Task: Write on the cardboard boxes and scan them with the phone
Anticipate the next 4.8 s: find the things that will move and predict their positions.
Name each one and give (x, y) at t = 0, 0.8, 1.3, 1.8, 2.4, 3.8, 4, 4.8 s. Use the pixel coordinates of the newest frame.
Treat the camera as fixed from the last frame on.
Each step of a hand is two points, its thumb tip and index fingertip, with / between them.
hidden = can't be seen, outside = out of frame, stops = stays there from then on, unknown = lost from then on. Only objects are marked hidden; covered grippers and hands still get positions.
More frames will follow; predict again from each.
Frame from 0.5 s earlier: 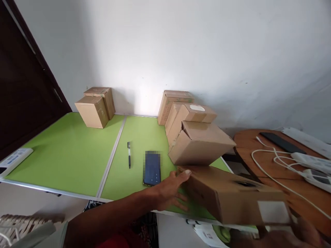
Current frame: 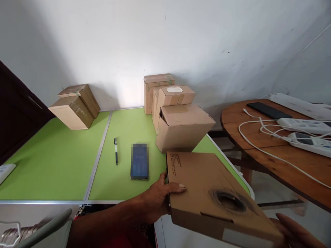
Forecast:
flat cardboard box with round hole: (215, 195) (80, 163) (73, 169) (85, 165) (84, 195) (86, 194) (94, 183) (100, 180)
black and clear pen: (116, 151) (116, 151) (116, 151) (116, 151) (116, 151) (106, 151) (107, 139) (86, 157)
left hand: (189, 189)/(180, 178) (50, 189)/(54, 159) (58, 175)/(74, 156) (34, 166)/(55, 143) (67, 184)/(74, 162) (69, 182)/(78, 167) (77, 172)/(83, 161) (86, 170)/(91, 153)

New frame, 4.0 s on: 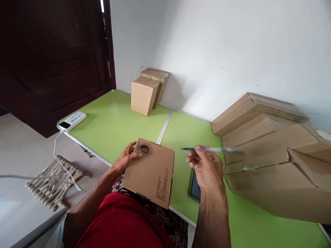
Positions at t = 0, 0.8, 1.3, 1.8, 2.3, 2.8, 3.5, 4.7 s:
flat cardboard box with round hole: (150, 172) (158, 174) (157, 175) (157, 173) (161, 173) (160, 171) (160, 171) (161, 168)
black and clear pen: (212, 149) (180, 156) (179, 157) (191, 159) (203, 160) (187, 144) (185, 147) (185, 147)
black smartphone: (195, 185) (195, 185) (195, 185) (195, 185) (195, 185) (195, 185) (201, 181) (159, 161)
left hand: (142, 154)/(140, 143) (151, 158)/(151, 141) (150, 158)/(151, 141) (150, 158)/(151, 141) (149, 157)/(151, 141) (146, 155)/(148, 140) stops
right hand: (189, 147)/(189, 151) (172, 148)/(171, 149) (166, 149)/(164, 149) unknown

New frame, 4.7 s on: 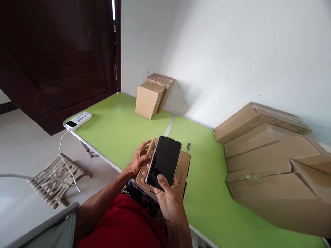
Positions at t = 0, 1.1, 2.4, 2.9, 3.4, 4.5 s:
flat cardboard box with round hole: (164, 171) (162, 171) (156, 165) (142, 117) (149, 104) (149, 104)
black smartphone: (164, 163) (196, 178) hidden (204, 174) stops
left hand: (150, 158)/(153, 141) (150, 157)/(152, 141) (146, 151)/(142, 136) (148, 139)/(130, 122) (150, 125)/(135, 113) (146, 123)/(135, 113)
right hand: (158, 173)/(164, 157) (192, 182)/(187, 178) unknown

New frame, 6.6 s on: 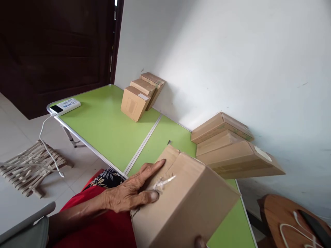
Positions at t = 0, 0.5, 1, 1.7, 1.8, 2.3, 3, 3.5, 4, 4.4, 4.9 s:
taped cardboard box with torn corner: (184, 203) (174, 196) (189, 182) (174, 160) (171, 160) (163, 161) (144, 151) (157, 158) (158, 156) (155, 155) (158, 153)
black and clear pen: (169, 143) (169, 143) (169, 143) (169, 143) (169, 143) (169, 143) (169, 143) (169, 143) (169, 143) (169, 143) (184, 147)
left hand: (158, 197)/(162, 160) (166, 171)/(167, 137) (148, 148)/(147, 132) (137, 146)/(136, 167) (132, 142)/(132, 166) (135, 158)/(135, 126) (150, 132)/(155, 128) (169, 144)/(164, 139) (165, 140)/(160, 136) (162, 138)/(160, 137) (163, 135)/(164, 134)

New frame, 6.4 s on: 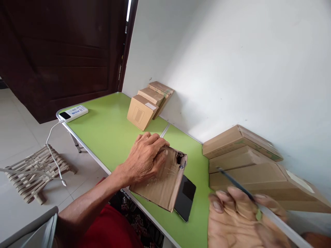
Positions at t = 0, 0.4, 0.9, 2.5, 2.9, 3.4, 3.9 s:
taped cardboard box with torn corner: (160, 177) (163, 178) (163, 182) (160, 177) (163, 182) (163, 186) (156, 190)
black and clear pen: (261, 207) (238, 201) (219, 197) hidden hidden hidden hidden
black smartphone: (185, 198) (185, 198) (185, 198) (185, 198) (187, 196) (198, 215) (190, 228)
left hand: (165, 151)/(169, 151) (167, 152)/(171, 152) (170, 156)/(175, 155) (167, 151)/(171, 152) (169, 156)/(173, 155) (169, 158)/(173, 157) (169, 162)/(173, 161)
right hand: (259, 209)/(253, 197) (288, 219)/(233, 187) (203, 176)/(205, 176) (169, 176)/(170, 178) (173, 194)/(189, 206) (195, 214)/(189, 204) (184, 230)/(174, 202)

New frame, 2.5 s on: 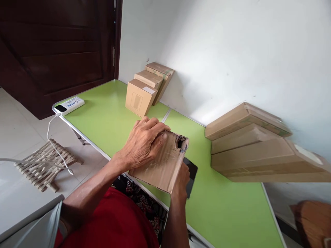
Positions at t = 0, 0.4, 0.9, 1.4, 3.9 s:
taped cardboard box with torn corner: (160, 160) (163, 164) (163, 168) (157, 172) (140, 158)
black smartphone: (190, 176) (189, 176) (200, 193) (188, 210) (193, 186)
left hand: (166, 134)/(171, 134) (168, 138)/(173, 138) (168, 141)/(173, 140) (169, 144)/(173, 143) (124, 143)/(121, 124)
right hand: (171, 159)/(173, 162) (176, 176)/(192, 185) (198, 192)/(191, 183) (185, 207)/(176, 182) (154, 157)/(152, 148)

